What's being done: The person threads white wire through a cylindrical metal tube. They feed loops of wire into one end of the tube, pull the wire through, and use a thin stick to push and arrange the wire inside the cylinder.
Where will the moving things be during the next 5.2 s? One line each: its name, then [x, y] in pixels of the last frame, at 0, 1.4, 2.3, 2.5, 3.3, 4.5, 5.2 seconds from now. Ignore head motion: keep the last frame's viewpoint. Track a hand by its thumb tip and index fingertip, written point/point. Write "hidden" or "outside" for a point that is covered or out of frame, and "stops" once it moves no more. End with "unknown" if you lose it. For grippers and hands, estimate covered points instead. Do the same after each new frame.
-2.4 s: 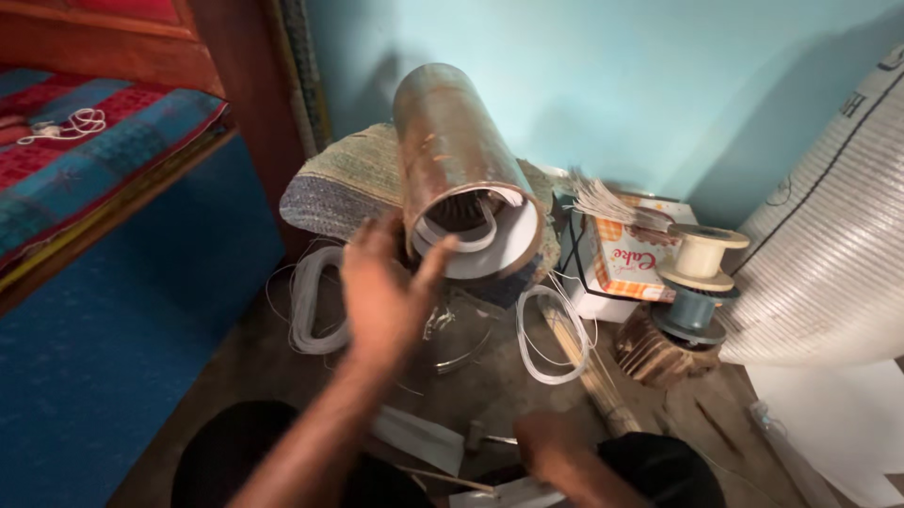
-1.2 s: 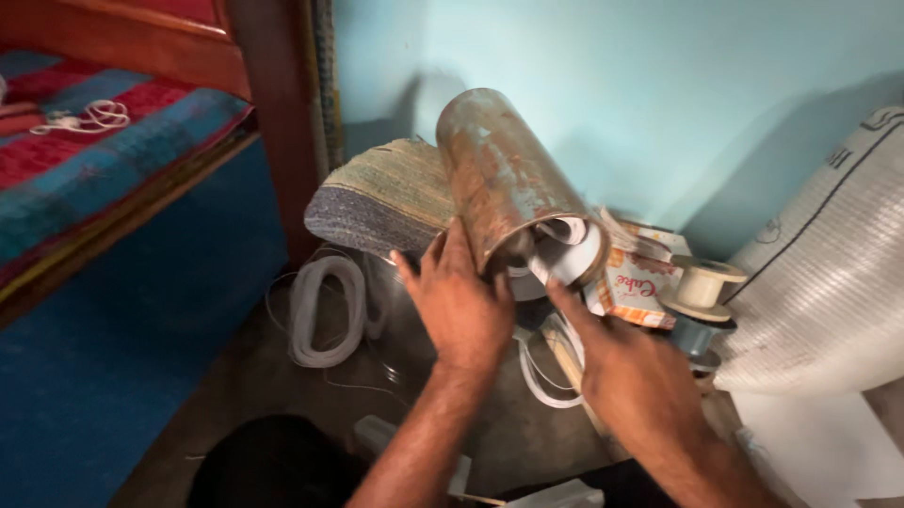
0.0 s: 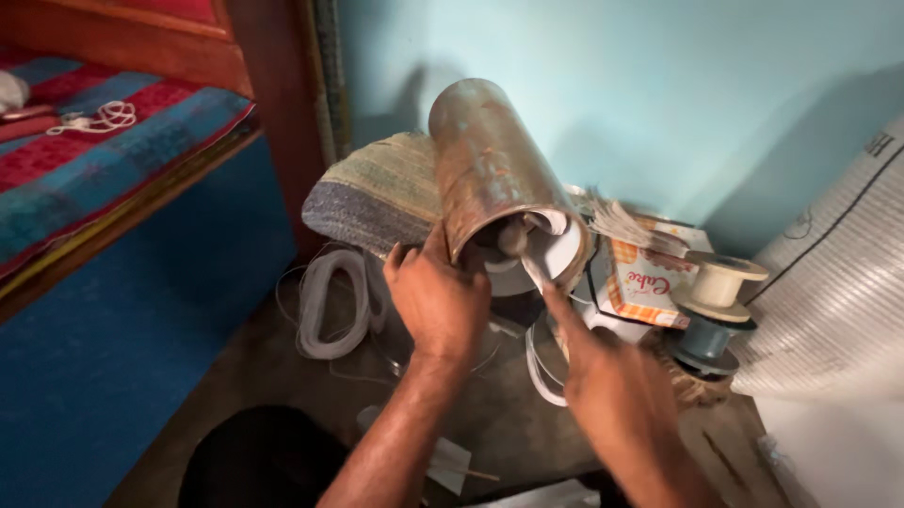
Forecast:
rusty metal cylinder tube: [503, 183] [473, 191] [495, 186] [483, 182] [495, 181] [452, 167] [480, 191]
small hammer with metal handle: [531, 265] [467, 282] [520, 281] [521, 255] [545, 392] hidden hidden
striped woven cloth mat: [388, 198] [388, 198] [388, 198] [388, 198] [388, 198] [504, 268] [423, 285]
left hand: [471, 251]/[449, 220] [431, 273]/[448, 210] [457, 276]/[473, 232] [488, 318]/[501, 271] [471, 258]/[415, 195] [383, 218]/[350, 192] [445, 97]/[434, 106]
right hand: [574, 351]/[552, 279] [478, 349]/[483, 299] [547, 362]/[535, 304] [567, 345]/[544, 279] [518, 440]/[526, 428] [554, 94]/[554, 134] [520, 247]/[500, 241]

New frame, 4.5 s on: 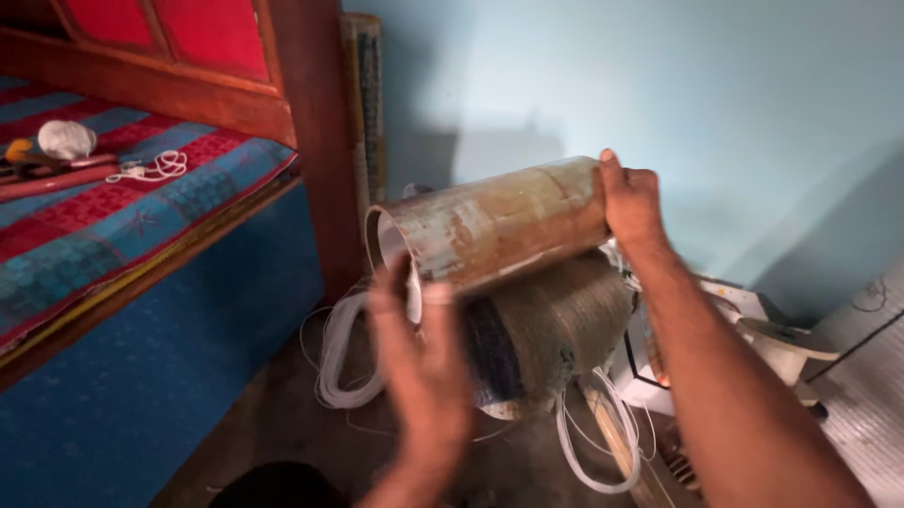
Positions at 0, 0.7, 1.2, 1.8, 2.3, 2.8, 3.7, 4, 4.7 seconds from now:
rusty metal cylinder tube: [494, 226] [528, 264] [562, 284] [535, 271] [523, 266] [526, 276] [517, 256] stops
small hammer with metal handle: hidden hidden hidden outside outside outside [568, 362] [549, 353] [548, 368]
striped woven cloth mat: [544, 332] [461, 354] [435, 340] stops
loose white wire lead: hidden [517, 416] [517, 416] outside outside outside stops
left hand: [424, 288]/[391, 257] [490, 155]/[477, 160] [500, 295]/[481, 243] [436, 392]/[461, 347] [433, 388]/[437, 385] [483, 353]/[447, 317] [482, 324]/[448, 272] stops
right hand: [602, 152]/[601, 192] [575, 339]/[549, 324] [547, 420]/[549, 391] [525, 378]/[518, 369] [492, 358]/[494, 356] outside [605, 468]/[598, 391] [603, 454]/[570, 359] [572, 434]/[568, 373]

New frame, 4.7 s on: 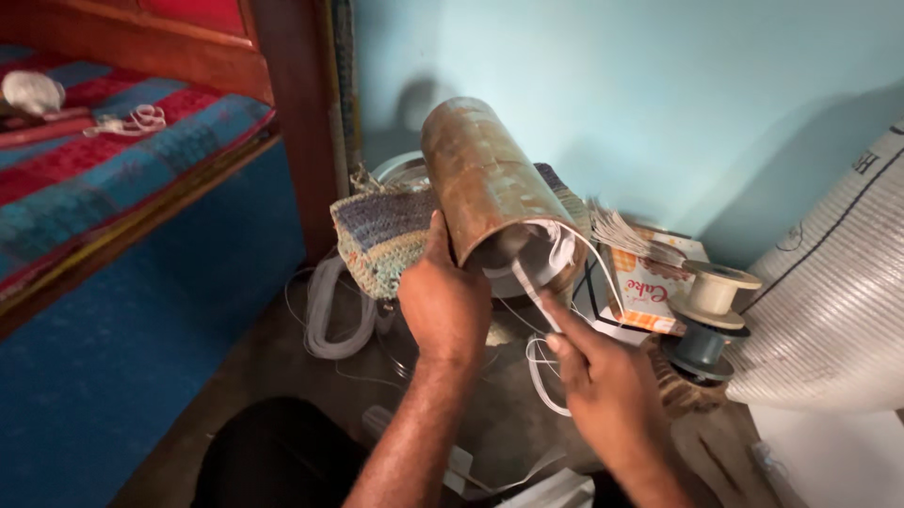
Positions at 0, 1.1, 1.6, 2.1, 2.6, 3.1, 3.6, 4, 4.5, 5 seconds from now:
small hammer with metal handle: [525, 279] [573, 279] [582, 282] [580, 287] [573, 285] [549, 261] [596, 305] [562, 444] [567, 420] [567, 420]
white folded insulation paper strip: [551, 492] [551, 492] [551, 492] [551, 492] [551, 492] [551, 492] [551, 492] [551, 492] [511, 464] [491, 466]
loose white wire lead: [508, 483] [508, 483] [508, 483] [508, 483] [508, 483] [508, 483] [508, 483] [499, 435] [416, 350] [416, 378]
left hand: [466, 258]/[434, 212] [454, 285]/[479, 229] [452, 285]/[482, 228] [453, 277]/[481, 227] [504, 313]/[514, 266] [504, 352]/[494, 297] [502, 346]/[496, 288] [490, 453]/[520, 413] [427, 388]/[420, 375] [453, 414]/[454, 388]
right hand: [546, 339]/[542, 290] [516, 343]/[517, 293] [508, 337]/[505, 287] [515, 345]/[510, 297] [575, 361]/[546, 301] [596, 357]/[554, 284] [600, 385]/[602, 341] [555, 482]/[556, 461] [497, 498]/[479, 485] [478, 460]/[473, 456]

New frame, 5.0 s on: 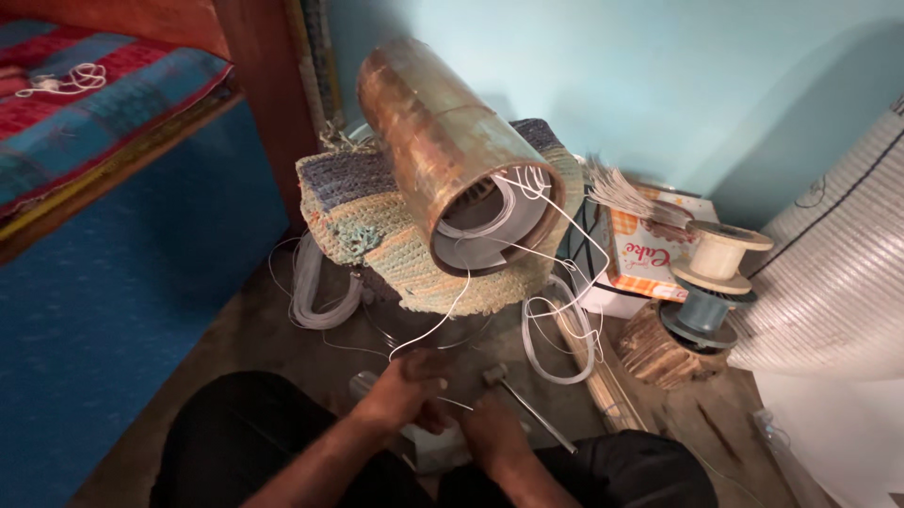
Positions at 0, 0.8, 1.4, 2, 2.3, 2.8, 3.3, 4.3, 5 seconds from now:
rusty metal cylinder tube: [456, 152] [456, 152] [456, 152] [456, 152] [456, 152] [448, 163] [435, 176] [439, 172] [442, 165]
white folded insulation paper strip: [449, 443] [564, 403] [601, 411] [504, 289] [546, 345] [509, 325] [461, 309] [461, 339] [435, 281]
loose white wire lead: [403, 347] [474, 352] stops
left hand: [441, 384]/[444, 357] [545, 409]/[553, 392] [527, 377]/[520, 375] [472, 257]/[467, 260] [520, 155]/[524, 83] [457, 208]/[510, 148] [433, 163]/[467, 151] [449, 161]/[473, 142] [433, 149]/[465, 144]
right hand: [474, 427]/[469, 423] [551, 482]/[552, 470] [541, 433]/[541, 394] [511, 353]/[520, 271] [518, 329]/[501, 281] [491, 316]/[465, 250] [444, 294]/[420, 243] [421, 257]/[428, 244] [419, 291]/[421, 240]

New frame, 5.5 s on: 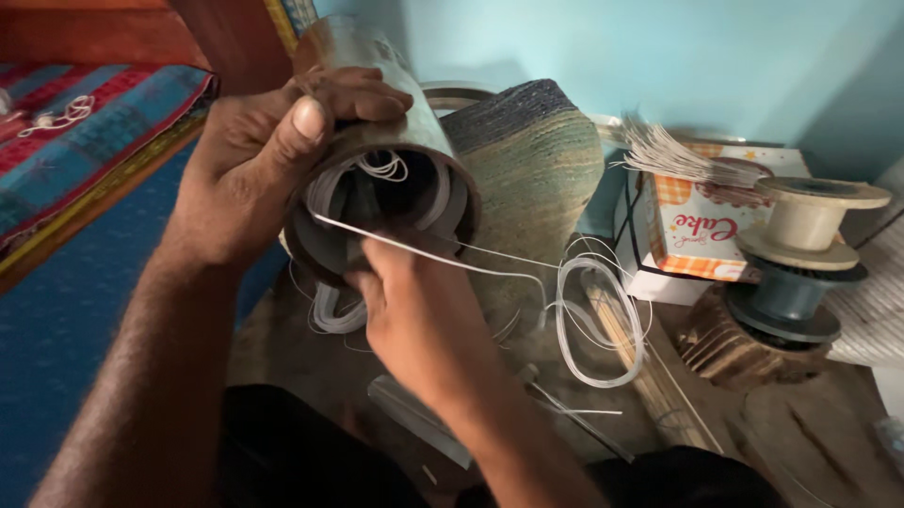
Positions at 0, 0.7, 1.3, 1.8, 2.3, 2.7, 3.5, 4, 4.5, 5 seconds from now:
rusty metal cylinder tube: [376, 148] [348, 158] [412, 138] [364, 130] [364, 130] [364, 130] [467, 118] [483, 120] [473, 119] [458, 121]
translucent white insulation paper strip: [418, 419] [418, 419] [418, 419] [496, 416] [409, 431] [417, 412] [494, 315] [497, 232] [436, 191] [466, 190]
left hand: [317, 114]/[383, 128] [365, 225]/[362, 118] [458, 163]/[517, 139] [320, 250]/[314, 193] [415, 397]/[414, 383] [384, 403]/[404, 345] [593, 69]/[578, 123] [640, 76]/[595, 119] [601, 79]/[570, 130] [560, 73]/[559, 125]
right hand: [356, 280]/[353, 236] [388, 422]/[383, 396] [472, 416]/[465, 392] [549, 453]/[535, 422] [495, 472]/[476, 421] [500, 461]/[505, 393] [570, 304]/[533, 216] [561, 269]/[558, 255] [506, 274]/[501, 241] [508, 246]/[508, 234]

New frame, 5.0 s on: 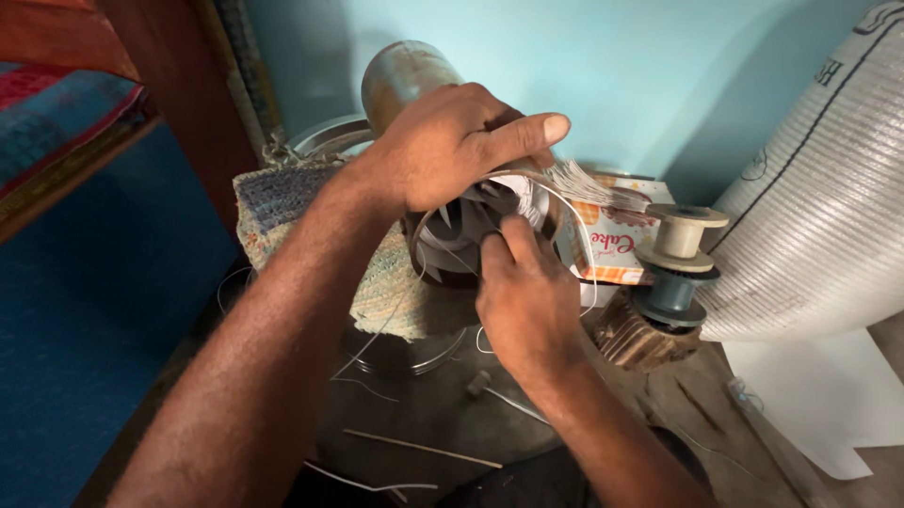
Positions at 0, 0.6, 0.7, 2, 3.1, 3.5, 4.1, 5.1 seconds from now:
rusty metal cylinder tube: [459, 158] [431, 162] [422, 166] [405, 161] stops
translucent white insulation paper strip: [494, 219] [453, 224] stops
loose white wire lead: [353, 360] [353, 360] [353, 360] [343, 389] [480, 319] [466, 306] [419, 289] [377, 274]
left hand: [563, 131]/[534, 165] [456, 131]/[486, 150] [434, 138]/[464, 150] [476, 463]/[461, 441] [428, 365]/[450, 305] [409, 318]/[423, 274] [402, 293]/[427, 251] [354, 349]/[370, 320]
right hand: [489, 265]/[492, 255] [486, 312]/[495, 296] [477, 371]/[482, 358] [397, 495]/[397, 488] [477, 343]/[448, 344] [501, 323]/[458, 320] [430, 294]/[415, 297] [499, 255]/[504, 233]

